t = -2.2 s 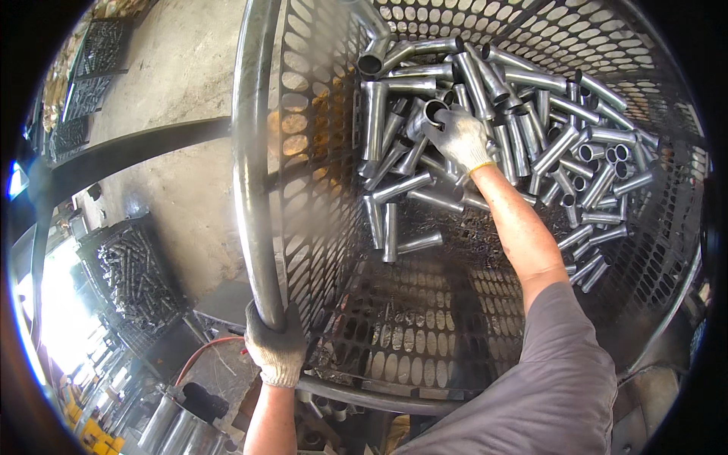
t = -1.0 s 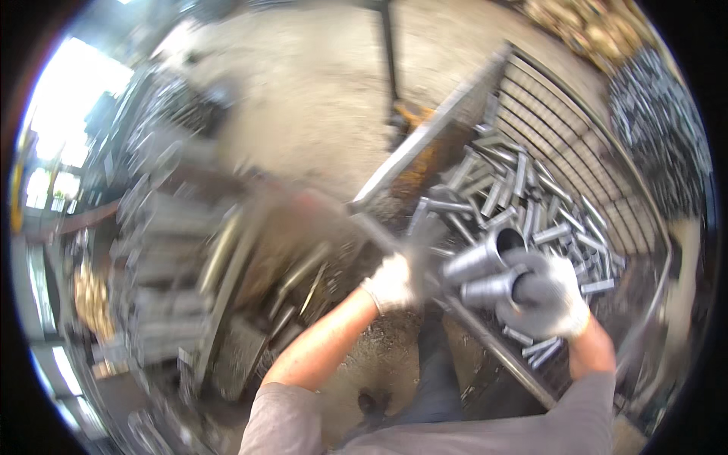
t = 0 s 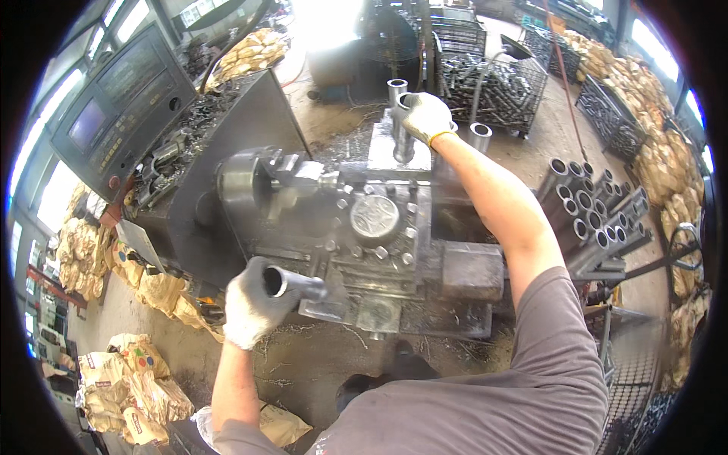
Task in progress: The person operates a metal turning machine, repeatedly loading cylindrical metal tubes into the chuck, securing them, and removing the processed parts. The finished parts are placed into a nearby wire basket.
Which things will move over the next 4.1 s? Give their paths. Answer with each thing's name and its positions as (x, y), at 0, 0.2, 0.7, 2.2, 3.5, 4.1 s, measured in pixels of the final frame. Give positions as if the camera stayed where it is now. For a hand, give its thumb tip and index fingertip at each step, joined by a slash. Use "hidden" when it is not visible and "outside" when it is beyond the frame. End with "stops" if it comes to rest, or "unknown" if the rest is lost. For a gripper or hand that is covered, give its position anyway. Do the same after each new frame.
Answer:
flared steel tube: (405, 131) (423, 132) (423, 123) stops
flared steel tube: (293, 284) (322, 258) (264, 171) (320, 244) (289, 264) (286, 261)
flared steel tube: (330, 179) (330, 179) (330, 165) (246, 242) (385, 305) (385, 305)
left hand: (297, 289)/(274, 269) (327, 260)/(310, 247) (272, 167)/(262, 160) (288, 276)/(294, 239) (257, 236)/(288, 236) (284, 238)/(315, 239)
right hand: (393, 112)/(404, 113) (413, 107)/(423, 109) (370, 196)/(378, 190) (296, 301)/(327, 280) (336, 316)/(344, 306) (267, 306)/(294, 273)

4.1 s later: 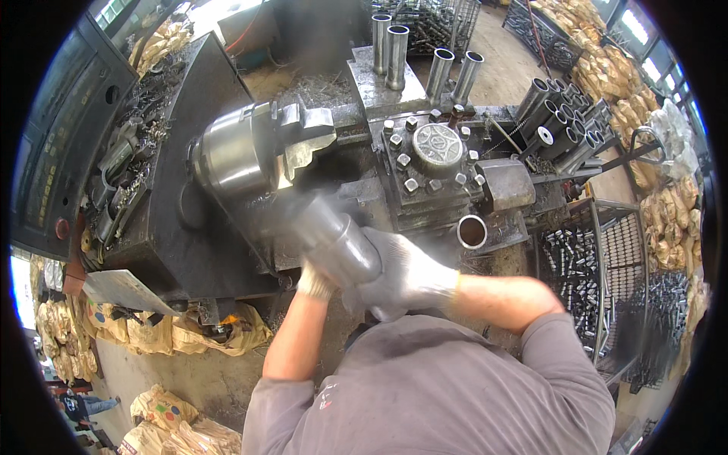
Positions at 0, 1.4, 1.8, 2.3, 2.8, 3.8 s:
flared steel tube: (336, 241) (340, 133) (342, 128) (345, 124) (345, 124) hidden
flared steel tube: (469, 234) (469, 234) (469, 234) (469, 234) (469, 234) outside
left hand: (296, 220)/(331, 206) (217, 339)/(233, 339) (218, 335)/(229, 339) (94, 203)/(70, 191) (264, 293)/(257, 281) (452, 444)/(456, 439)
right hand: (347, 304)/(344, 252) (355, 147)/(358, 139) (352, 130)/(345, 102) (522, 167)/(514, 149) (507, 246)/(503, 229) outside

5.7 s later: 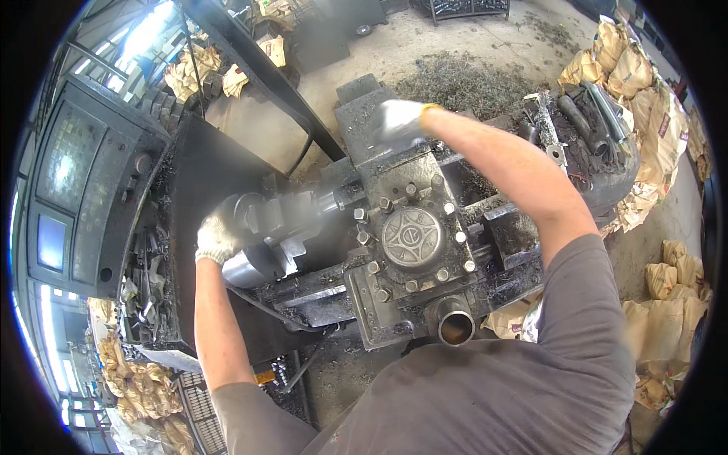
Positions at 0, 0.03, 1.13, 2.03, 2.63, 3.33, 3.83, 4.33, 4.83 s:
flared steel tube: (453, 322) (453, 322) (453, 322) (453, 322) (453, 322) (330, 343) (276, 275) (346, 194) (334, 190)
machined steel tube: (332, 201) (332, 201) (392, 86) (414, 328) hidden hidden hidden hidden hidden
steel half sleeve: hidden hidden hidden (370, 330) (368, 344) (325, 337) hidden hidden hidden
steel half sleeve: hidden hidden hidden hidden (386, 309) (374, 301) hidden hidden hidden
left hand: (253, 239)/(235, 199) (254, 234)/(235, 196) (248, 228)/(226, 204) (338, 315)/(365, 301) (344, 322)/(375, 318) (295, 308)/(325, 301) (282, 314)/(289, 289) (310, 369)/(316, 366) (262, 381)/(273, 381)
right hand: (386, 135)/(389, 134) (375, 146)/(379, 143) (402, 131)/(411, 89) (435, 362)/(445, 345) (513, 316)/(526, 288) (373, 309)/(384, 296) (317, 291)/(280, 235) (372, 211)/(362, 190) (348, 210)/(343, 193)

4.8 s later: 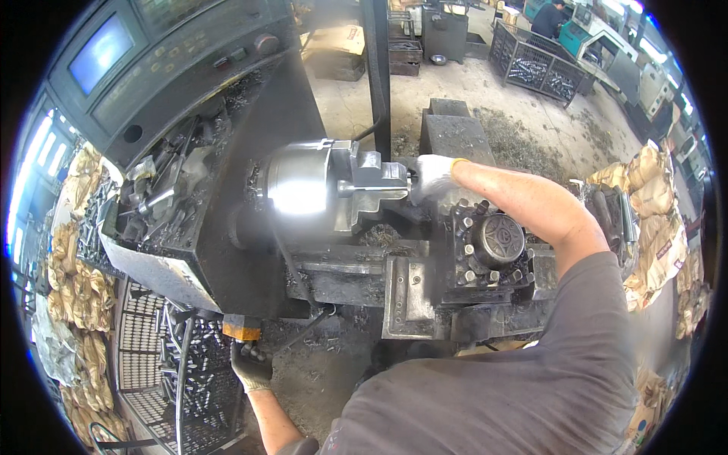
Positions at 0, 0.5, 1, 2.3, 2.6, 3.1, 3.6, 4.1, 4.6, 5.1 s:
left hand: (230, 343)/(245, 347) (231, 342)/(225, 339) (238, 94)/(214, 59) outside outside outside outside unknown
right hand: (417, 202)/(411, 187) (453, 248)/(450, 241) (451, 356)/(449, 339) outside outside outside unknown

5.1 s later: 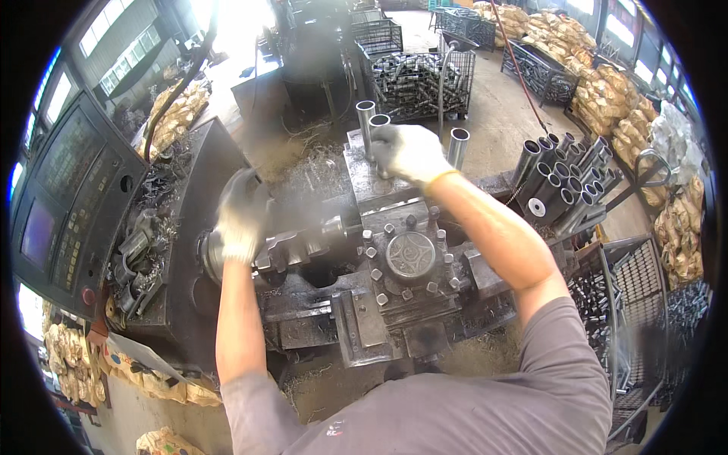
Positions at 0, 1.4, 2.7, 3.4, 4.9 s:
flared steel tube: (382, 142) (267, 179) (353, 327) (361, 317) (309, 353)
flared steel tube: (332, 229) (332, 229) (334, 229) (328, 368) (429, 340)
left hand: (267, 188)/(256, 174) (258, 165)/(255, 154) (371, 324)/(359, 309) (342, 366)/(346, 348) (269, 332)/(302, 322)
right hand: (374, 145)/(372, 141) (369, 222)/(376, 214) (359, 241)/(359, 227) (359, 392)/(364, 347) (350, 349)/(359, 338)

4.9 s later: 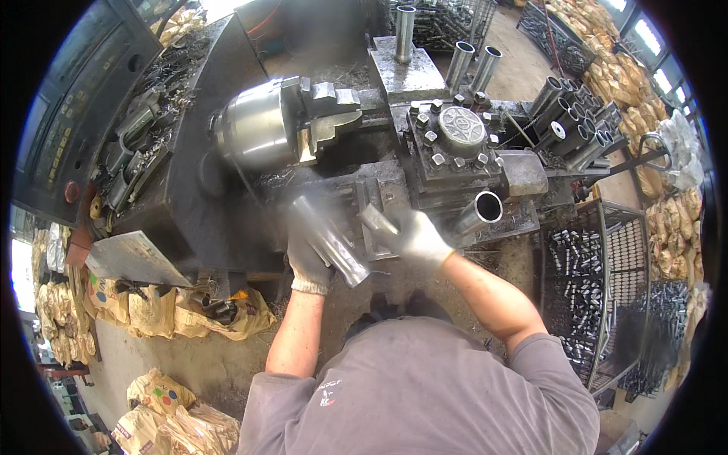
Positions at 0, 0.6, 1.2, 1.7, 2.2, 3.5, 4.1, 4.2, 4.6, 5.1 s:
flared steel tube: (330, 241) (369, 137) (378, 113) (371, 112) (364, 102) (370, 104) (370, 104) (370, 104) hidden hidden
flared steel tube: (475, 216) (475, 216) (475, 216) (475, 216) (475, 216) (475, 216) (463, 232) (422, 311) outside outside
left hand: (285, 219)/(322, 208) (364, 174)/(359, 164) (290, 296)/(291, 295) (270, 303)/(274, 304) (221, 316)/(236, 317) (154, 191)/(136, 174) (377, 375)/(370, 371) (377, 400)/(372, 397) outside (503, 430)/(500, 425)
right hand: (379, 235)/(387, 226) (403, 188)/(377, 98) (403, 127)/(388, 109) (391, 132)/(376, 112) (369, 127)/(378, 121) (526, 231)/(526, 219) (446, 240)/(450, 229) (409, 296)/(410, 288) outside/(366, 452) outside

